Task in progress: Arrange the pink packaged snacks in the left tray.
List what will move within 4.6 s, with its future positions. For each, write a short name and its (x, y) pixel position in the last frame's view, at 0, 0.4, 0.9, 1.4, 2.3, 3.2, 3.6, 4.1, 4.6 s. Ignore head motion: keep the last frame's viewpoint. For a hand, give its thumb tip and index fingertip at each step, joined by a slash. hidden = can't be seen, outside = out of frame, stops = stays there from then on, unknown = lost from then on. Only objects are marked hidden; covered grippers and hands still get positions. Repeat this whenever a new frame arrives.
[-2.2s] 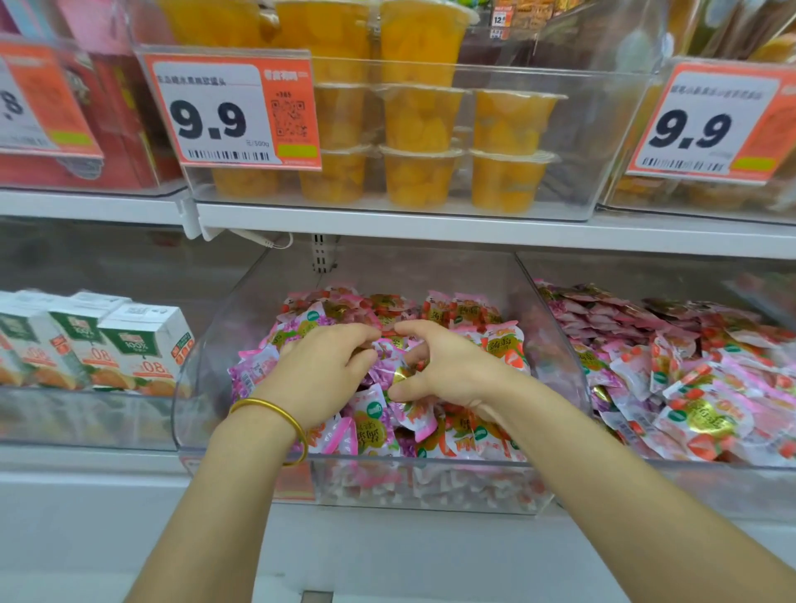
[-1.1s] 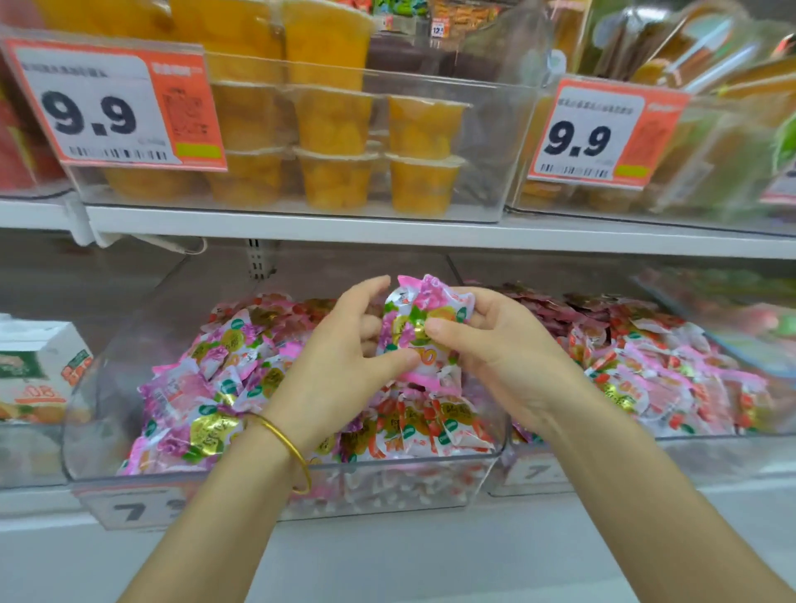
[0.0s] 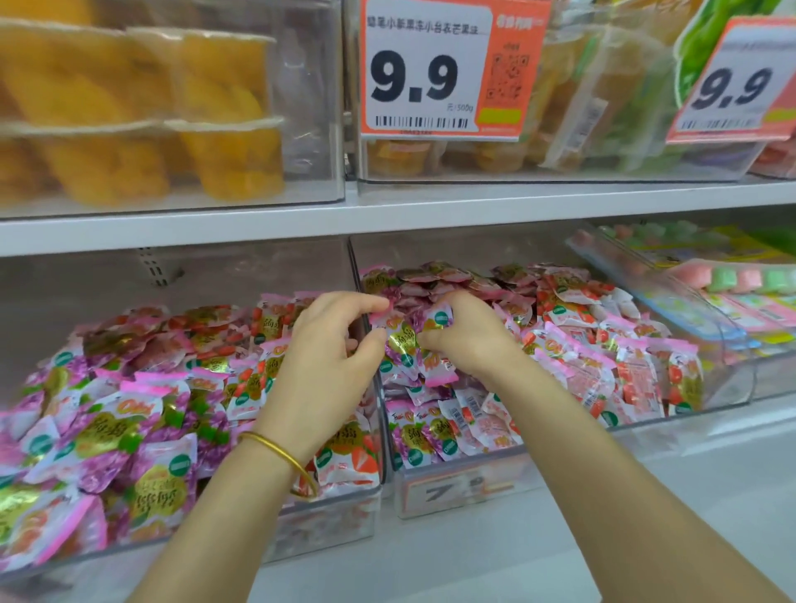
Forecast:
bunch of pink grape jelly packets: (417, 344) (420, 349) (450, 327) (452, 341) (429, 347) (435, 353) (435, 353) hidden hidden
pink strawberry jelly packet: (515, 404) (515, 404) (515, 404) (515, 404) (515, 404) (502, 375) (497, 363) (354, 339) (225, 356)
left hand: (382, 322)/(398, 292) (381, 323)/(395, 298) (381, 325)/(394, 304) (379, 325)/(394, 307) (378, 330)/(396, 312) (390, 337)/(410, 318) (396, 335)/(414, 317) (348, 323)/(352, 294) (225, 357)/(223, 354)
right hand: (417, 330)/(436, 306) (405, 336)/(427, 322) (457, 325)/(469, 280) (447, 307)/(448, 296) (435, 334)/(426, 310) (460, 410)/(490, 393) (493, 344)/(494, 341) (355, 320)/(362, 292) (259, 341)/(263, 307)

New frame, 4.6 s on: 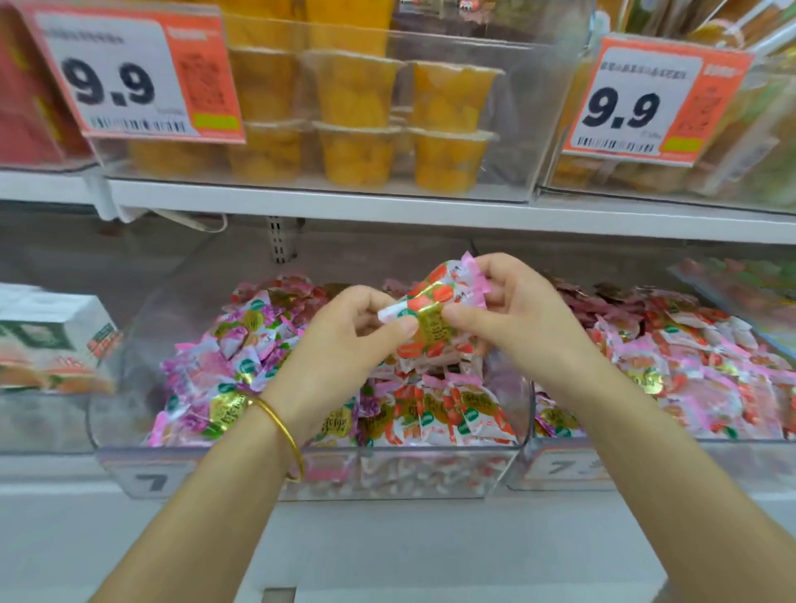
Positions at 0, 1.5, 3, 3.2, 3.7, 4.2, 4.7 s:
pink strawberry jelly packet: (435, 311) (381, 359) hidden hidden hidden hidden hidden
pink grape jelly packet: (336, 423) (336, 423) (560, 305) (598, 336) (545, 402) (560, 415) hidden
pink grape jelly packet: (301, 366) (301, 366) (463, 316) (514, 320) (537, 310) (552, 322) (573, 396)
left hand: (415, 316)/(410, 314) (284, 305)/(300, 302) (453, 309)/(441, 321) (507, 305)/(499, 290) (520, 297)/(505, 274) (533, 304)/(525, 281) (535, 322)/(549, 299)
right hand: (441, 308)/(447, 281) (392, 341)/(377, 338) (569, 278)/(599, 273) (625, 333)/(602, 301) (546, 385)/(557, 383) (567, 329)/(559, 344) (563, 392)/(573, 363)

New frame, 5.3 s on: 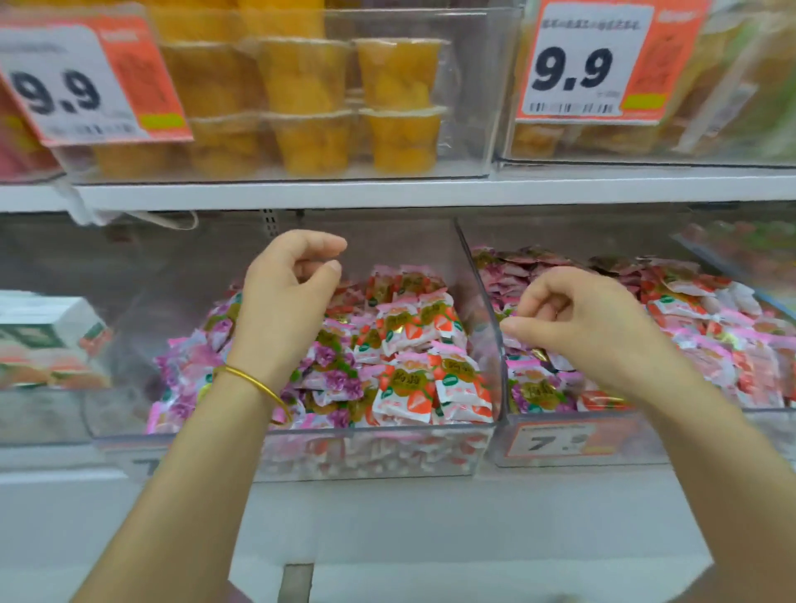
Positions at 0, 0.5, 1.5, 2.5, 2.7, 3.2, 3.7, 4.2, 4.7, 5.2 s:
pink grape jelly packet: hidden (277, 361) (257, 300) (542, 330) (514, 362) (510, 379) (516, 393) hidden hidden hidden
pink grape jelly packet: hidden hidden (321, 283) (579, 327) (531, 354) (541, 372) hidden hidden hidden hidden
pair of pink grape jelly packets: hidden hidden hidden hidden hidden hidden hidden hidden (310, 360) (323, 307)
left hand: (331, 262)/(346, 241) (206, 296)/(229, 279) (260, 298)/(242, 306) (497, 308)/(511, 277) (491, 300)/(503, 271) (484, 307)/(504, 277) (433, 287)/(453, 262) (274, 290)/(295, 269) (248, 290)/(269, 266) (301, 282)/(337, 314)
right hand: (494, 322)/(521, 319) (257, 349)/(311, 349) (325, 275)/(321, 282) (556, 307)/(614, 312) (507, 350)/(550, 348) (516, 360)/(539, 328) (506, 371)/(500, 348) (353, 350)/(344, 336) (319, 377)/(334, 361) (325, 311)/(301, 290)

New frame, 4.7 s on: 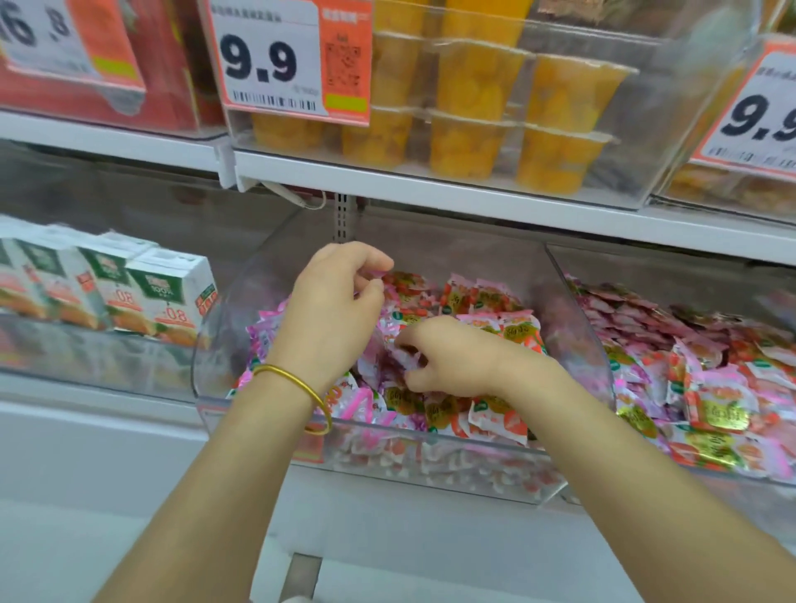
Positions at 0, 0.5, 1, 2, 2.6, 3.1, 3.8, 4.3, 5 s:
pair of pink grape jelly packets: (398, 358) (437, 310) (539, 316) (628, 391) (693, 376) (613, 352) hidden hidden hidden
left hand: (367, 279)/(391, 260) (423, 281)/(447, 319) (538, 313)/(555, 290) (597, 332)/(622, 316) (606, 334)/(627, 318) (606, 334)/(629, 318) (540, 305)/(563, 289) (333, 286)/(365, 273) (326, 282)/(355, 267)
right hand: (405, 377)/(423, 364) (440, 314)/(416, 289) (559, 313)/(548, 285) (609, 369)/(680, 377) (678, 335)/(695, 358) (640, 345)/(620, 332) (609, 353)/(601, 305) (441, 328)/(423, 308) (409, 380)/(408, 359)

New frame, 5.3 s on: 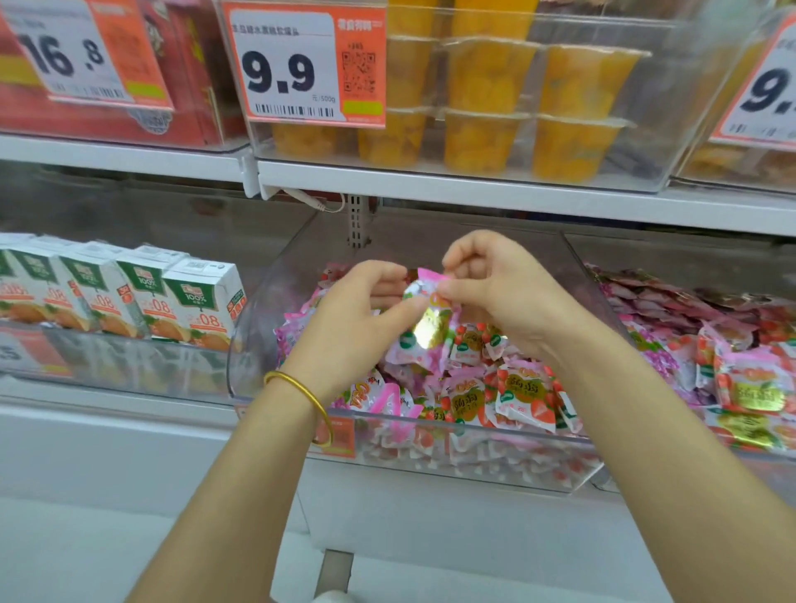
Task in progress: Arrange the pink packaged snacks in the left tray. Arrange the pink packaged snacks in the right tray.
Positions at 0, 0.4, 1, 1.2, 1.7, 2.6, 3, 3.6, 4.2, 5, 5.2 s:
pink grape jelly packet: (425, 323) (364, 305) (419, 300) (528, 308) (723, 358) (643, 332) (623, 338) hidden hidden hidden hidden
pink grape jelly packet: hidden (415, 355) (493, 321) (585, 331) (767, 366) (686, 414) stops
pink grape jelly packet: hidden hidden hidden hidden hidden hidden hidden (427, 357) (423, 289) (353, 289) (428, 304)
pink grape jelly packet: hidden hidden hidden hidden hidden hidden hidden hidden hidden (432, 299) (491, 294)
left hand: (423, 294)/(413, 267) (359, 279)/(343, 258) (414, 276)/(402, 260) (533, 286)/(526, 271) (647, 338)/(676, 324) (625, 314)/(651, 300) (587, 315)/(616, 308) (346, 295)/(372, 286) (408, 285)/(398, 249) (349, 277)/(337, 281) (423, 290)/(422, 300)
right hand: (431, 290)/(442, 267) (415, 368)/(430, 329) (481, 296)/(482, 297) (565, 295)/(564, 297) (731, 328)/(743, 340) (631, 299)/(646, 287) (619, 339)/(620, 319) (427, 336)/(431, 305) (416, 270)/(414, 255) (429, 298)/(450, 308) (488, 293)/(489, 284)

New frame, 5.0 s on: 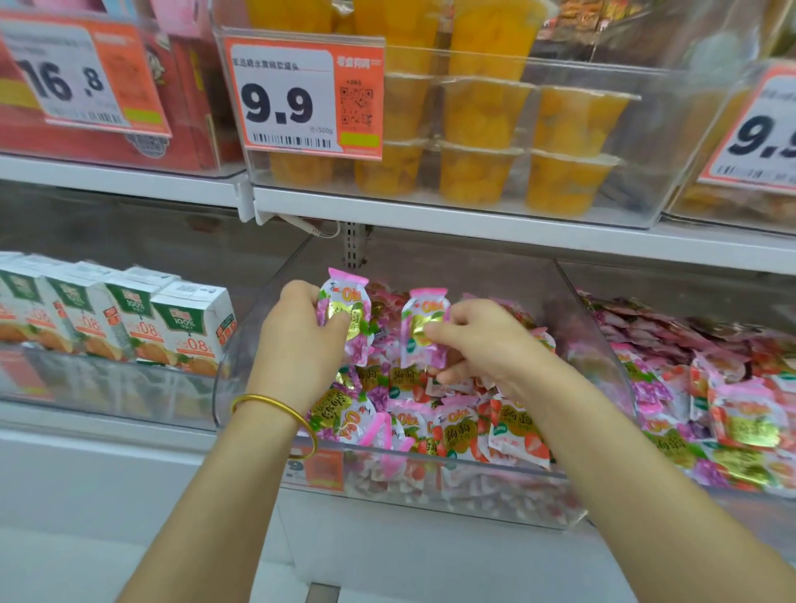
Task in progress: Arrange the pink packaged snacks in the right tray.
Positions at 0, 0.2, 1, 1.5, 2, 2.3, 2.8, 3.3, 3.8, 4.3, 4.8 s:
pink grape jelly packet: (346, 315) (421, 332) (672, 386) (665, 435) hidden hidden hidden hidden hidden hidden hidden
pink grape jelly packet: (425, 327) (485, 326) (742, 393) (730, 413) (695, 442) (695, 442) (695, 442) hidden hidden hidden hidden
bunch of pink strawberry jelly packets: hidden hidden hidden hidden (748, 419) (721, 411) (749, 413) (762, 372) (591, 342) (441, 362) (425, 367)
left hand: (342, 303)/(330, 307) (417, 318)/(415, 329) (599, 349)/(628, 324) (625, 353)/(650, 340) (667, 375)/(693, 369) (683, 380)/(708, 378) (681, 380)/(703, 376) (779, 401)/(765, 342) (532, 345)/(518, 301) (391, 333)/(398, 298) (384, 329)/(392, 297)
right hand: (422, 325)/(444, 336) (482, 324)/(483, 314) (701, 364)/(720, 391) (682, 377)/(694, 370) (725, 369)/(735, 371) (699, 391)/(713, 359) (729, 403)/(754, 382) (755, 355)/(778, 324) (578, 312)/(588, 301) (428, 335)/(445, 319) (423, 374)/(429, 334)

